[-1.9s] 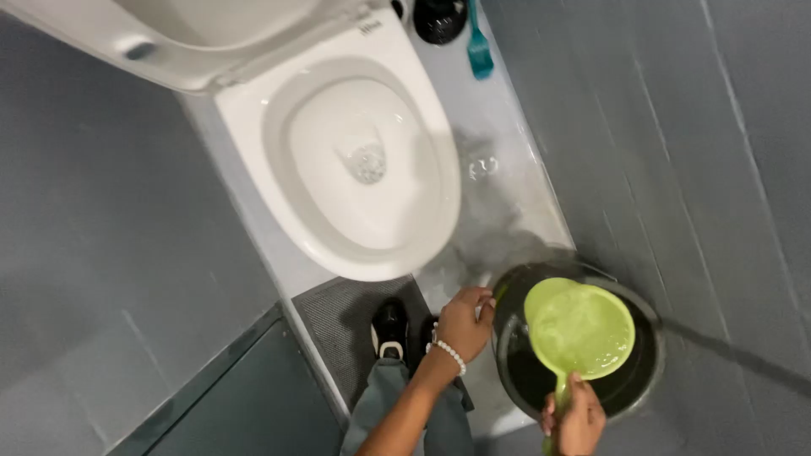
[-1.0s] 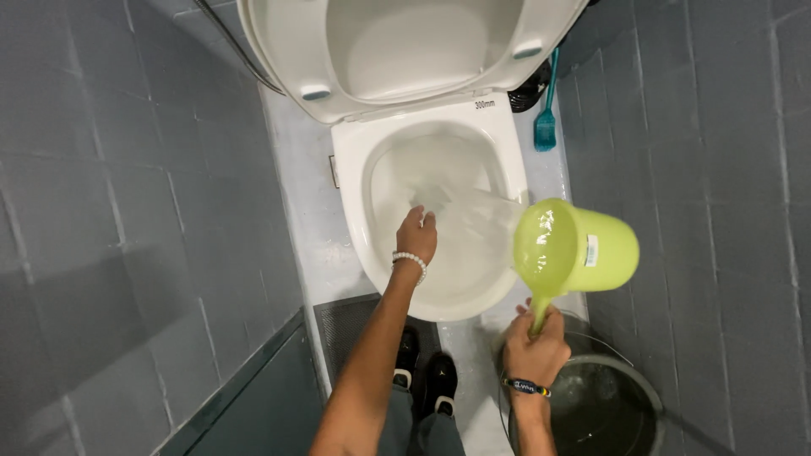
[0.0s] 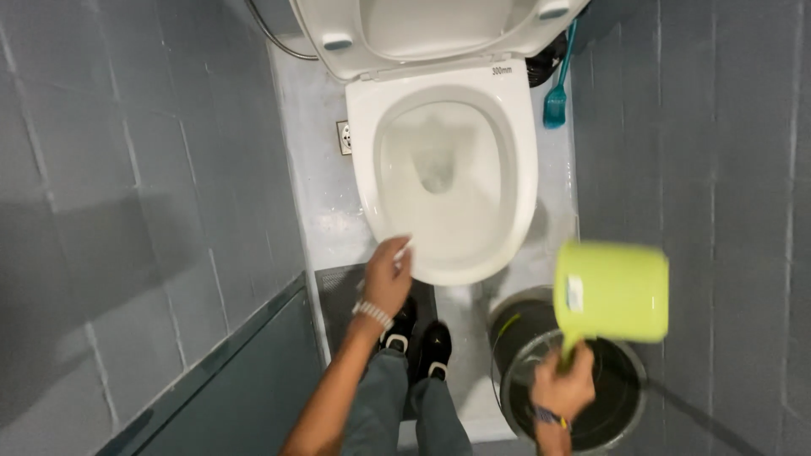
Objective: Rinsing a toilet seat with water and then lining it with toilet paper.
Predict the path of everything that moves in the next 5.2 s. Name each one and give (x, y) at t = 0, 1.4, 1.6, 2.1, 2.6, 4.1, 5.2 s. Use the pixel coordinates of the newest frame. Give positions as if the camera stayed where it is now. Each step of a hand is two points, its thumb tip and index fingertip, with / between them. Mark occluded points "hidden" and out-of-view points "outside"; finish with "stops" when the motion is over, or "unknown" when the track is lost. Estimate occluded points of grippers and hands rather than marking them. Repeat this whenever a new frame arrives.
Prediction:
lime green water dipper: (610, 293) (549, 387) stops
white toilet seat and lid: (437, 23) (437, 23) (437, 23) (437, 23) (437, 23) (422, 195) (421, 187)
left hand: (409, 254)/(409, 239) outside (319, 437)/(309, 408) (239, 433)/(235, 394) (273, 363)/(255, 327) (353, 271)/(377, 288) (395, 279)/(385, 287)
right hand: (557, 352)/(576, 340) outside outside outside/(449, 445) (500, 355)/(481, 325) (473, 275)/(459, 287) (454, 277)/(450, 296)

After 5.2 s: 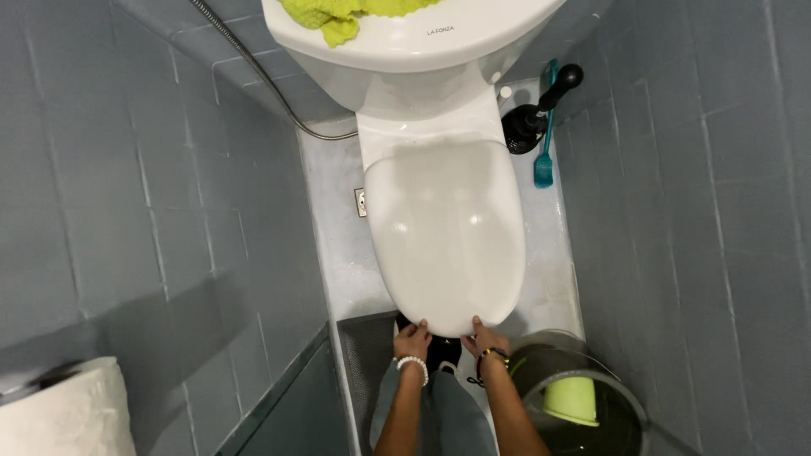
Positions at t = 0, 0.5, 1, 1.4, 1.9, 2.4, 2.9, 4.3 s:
white toilet seat and lid: (446, 234) (454, 284) stops
gray-green door: (302, 415) (302, 415) (302, 415) (302, 415) (302, 415) outside outside outside
left hand: (427, 318)/(418, 324) (425, 346)/(426, 346) (391, 400)/(386, 385) outside outside outside outside outside
right hand: (480, 314)/(477, 329) (481, 342)/(481, 346) (469, 436)/(460, 403) outside outside outside outside outside

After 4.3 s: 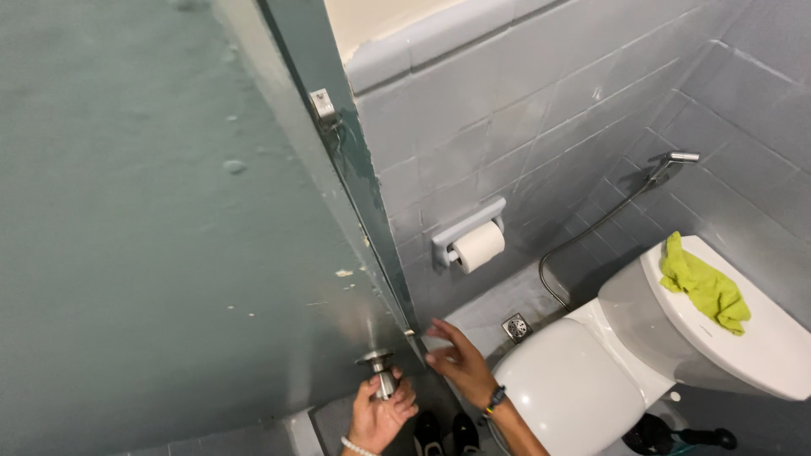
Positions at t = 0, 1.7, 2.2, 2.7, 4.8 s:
gray-green door: (165, 253) hidden hidden outside outside
right hand: (430, 364)/(435, 325) outside (455, 422)/(454, 428) (459, 434)/(459, 435) outside

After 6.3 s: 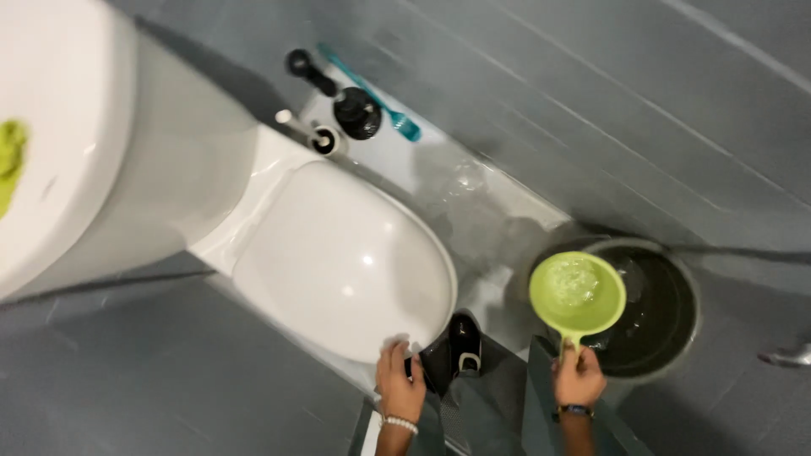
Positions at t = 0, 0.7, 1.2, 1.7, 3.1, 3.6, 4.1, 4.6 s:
lime green water dipper: (577, 294) (413, 244) (344, 208) (284, 184) (315, 215) (385, 189) (176, 194) (574, 236)
left hand: (412, 357)/(406, 341) (352, 300)/(322, 279) (331, 251)/(294, 229) (301, 199)/(260, 169) (367, 256)/(329, 243) (395, 222)/(384, 187) (172, 196)/(155, 198) (367, 200)/(339, 173)
right hand: (567, 339)/(562, 353) (438, 310)/(448, 307) (380, 275)/(393, 271) (338, 245)/(344, 245) (364, 284)/(368, 282) (417, 272)/(428, 263) (268, 224)/(250, 210) (547, 290)/(561, 292)

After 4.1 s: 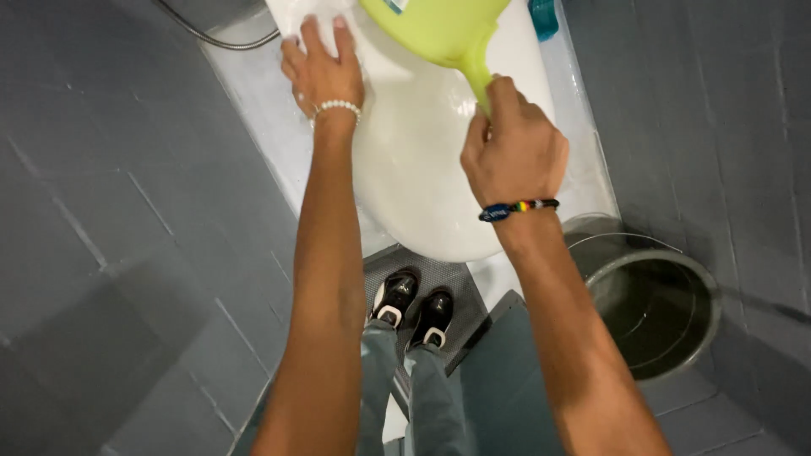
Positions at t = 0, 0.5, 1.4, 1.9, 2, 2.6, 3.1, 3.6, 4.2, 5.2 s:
lime green water dipper: (437, 23) (724, 290) (678, 397) (678, 397) (678, 397) hidden hidden hidden hidden hidden
left hand: (343, 24)/(312, 16) (531, 145)/(532, 102) (312, 312)/(293, 298) (271, 444)/(273, 454) outside/(273, 451) outside outside outside outside outside
right hand: (495, 119)/(497, 92) (650, 323)/(662, 331) (630, 400)/(637, 408) (634, 428)/(631, 427) (601, 440)/(610, 405) outside/(289, 409) outside outside outside outside

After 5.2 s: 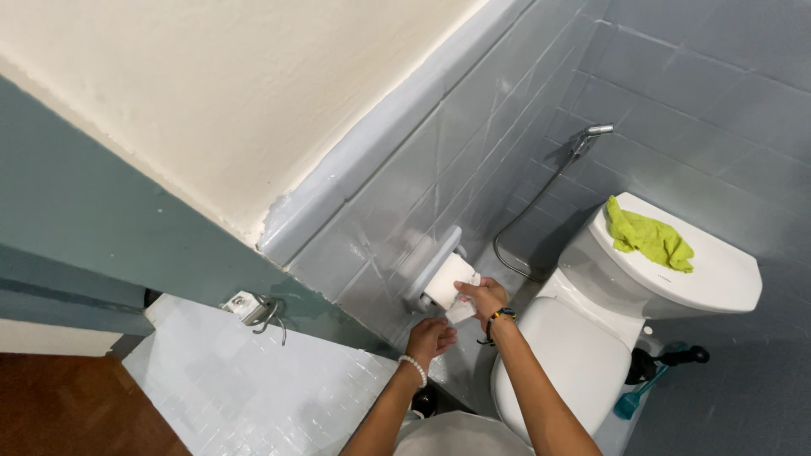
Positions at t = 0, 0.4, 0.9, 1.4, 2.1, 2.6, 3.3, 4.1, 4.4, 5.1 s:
left hand: (443, 324)/(444, 320) (443, 305)/(447, 313) (445, 301)/(448, 312) (440, 296)/(450, 311) (489, 324)/(487, 327) (470, 314)/(470, 317) (474, 321)/(477, 320) (481, 325)/(481, 326) (476, 324)/(475, 324) (471, 327)/(468, 324)
right hand: (455, 285)/(470, 283) (463, 285)/(469, 280) (472, 288)/(474, 280) (464, 285)/(476, 282) (491, 308)/(495, 291) (492, 315)/(490, 306) (500, 320)/(498, 311) (478, 307)/(482, 299) (457, 295)/(466, 291) (453, 301)/(456, 301)

